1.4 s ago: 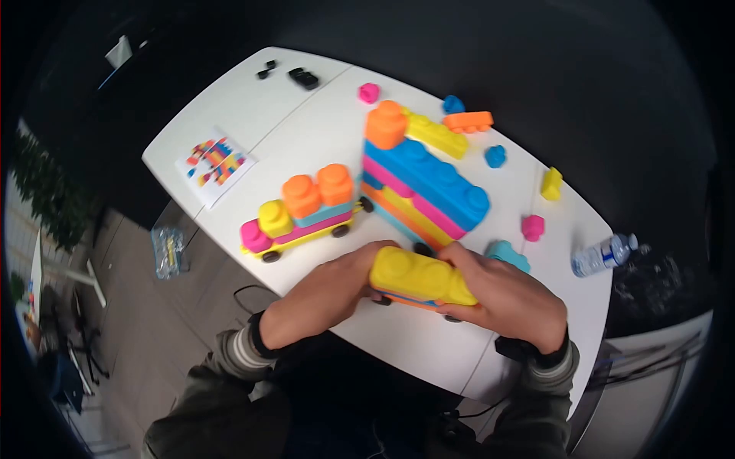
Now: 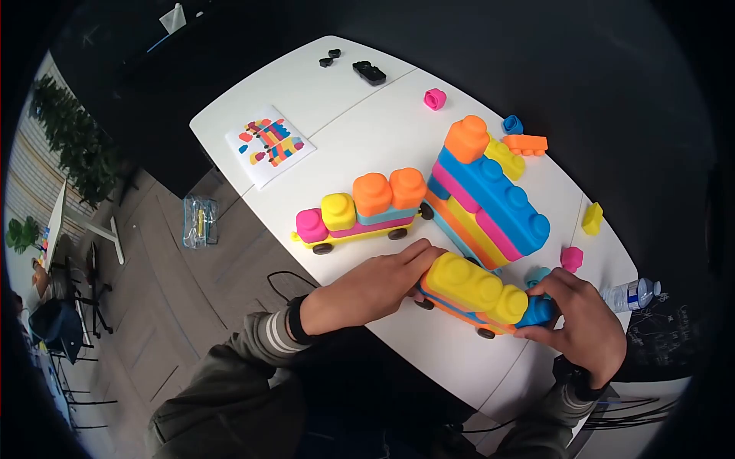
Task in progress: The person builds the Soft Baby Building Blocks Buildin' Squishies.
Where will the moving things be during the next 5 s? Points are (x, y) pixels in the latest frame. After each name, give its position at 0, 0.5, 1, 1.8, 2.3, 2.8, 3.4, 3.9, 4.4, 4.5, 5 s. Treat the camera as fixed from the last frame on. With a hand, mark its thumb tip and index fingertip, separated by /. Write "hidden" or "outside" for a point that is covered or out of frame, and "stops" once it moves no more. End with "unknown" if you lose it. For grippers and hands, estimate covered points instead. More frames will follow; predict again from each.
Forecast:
block train car with orange base: (469, 302) (478, 304) (472, 302) (479, 310) (496, 313) (502, 315) (503, 322) (470, 323) (466, 313) (469, 313) (489, 325)
small blue block: (536, 311) (540, 316) (536, 320) (536, 326) (534, 328) hidden hidden hidden hidden hidden hidden
long yellow block: (504, 158) (504, 158) (503, 155) (523, 290) (534, 280) (512, 290) (504, 295) (501, 300) (475, 286) (472, 286) (503, 305)
light teal two-stud block: (537, 277) (537, 277) (537, 277) (537, 277) (537, 277) (537, 277) (538, 284) (579, 278) (514, 295) stops
left hand: (409, 289)/(438, 259) (402, 286)/(441, 256) (399, 279)/(439, 252) (426, 314)/(466, 234) (439, 302)/(480, 249) (434, 292)/(460, 262) (419, 288)/(438, 246) (433, 296)/(473, 255) (423, 298)/(461, 261) (416, 291)/(446, 259) (426, 296)/(452, 250)
right hand: (516, 338)/(534, 295) (518, 344)/(531, 301) (503, 174)/(514, 149) (555, 323)/(568, 276) (536, 332)/(559, 288) (525, 331)/(542, 300) (536, 294)/(543, 263) (536, 296)/(582, 241) (477, 316)/(528, 257) (463, 327)/(516, 254) (563, 260)/(577, 236)

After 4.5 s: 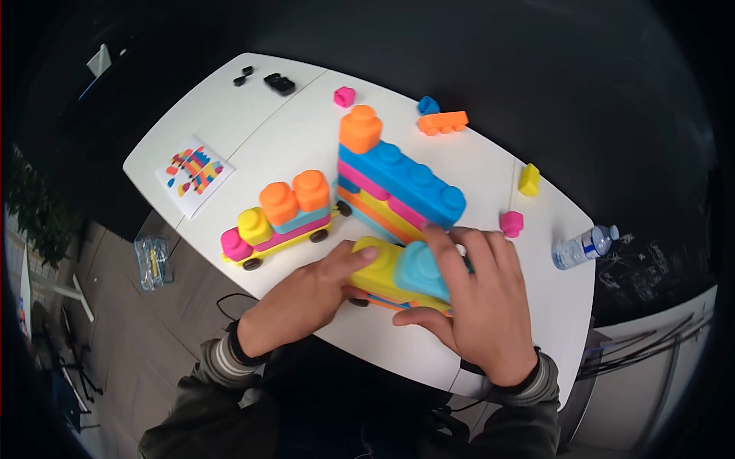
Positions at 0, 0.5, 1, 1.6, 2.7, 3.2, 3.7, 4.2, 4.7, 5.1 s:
block train car with orange base: (388, 301) (404, 309) (400, 305) (394, 309) (409, 302) stops
block train car with yellow base: (279, 220) (279, 220) (279, 220) (279, 220) (288, 217) (271, 205) (276, 213) (268, 211) (271, 211) (278, 217)
tall block train car with teal base: (394, 186) (394, 186) (394, 186) (394, 186) (394, 186) (394, 186) (395, 213) (392, 220) stops
long yellow block: (385, 273) (412, 288) (408, 288) (399, 286) (530, 322) stops
light teal two-stud block: (427, 270) (440, 273) (446, 274) (442, 272) (523, 292) stops
small pink block: (511, 223) (513, 220) (516, 294) (509, 282) (562, 309) stops
left hand: (348, 288)/(367, 251) (356, 290)/(366, 241) (352, 285)/(379, 243) (367, 292)/(392, 236) (278, 246)/(259, 195) (264, 228)/(245, 185) (254, 241)/(246, 188) (251, 239)/(240, 185) (253, 236)/(244, 185) (257, 239)/(255, 188)
right hand: (390, 315)/(427, 232) (505, 227)/(514, 200) (527, 312)/(512, 263) (486, 298)/(511, 257) (569, 295)/(590, 253) (429, 254)/(435, 191) (451, 242)/(449, 186) (455, 244)/(445, 189) stops

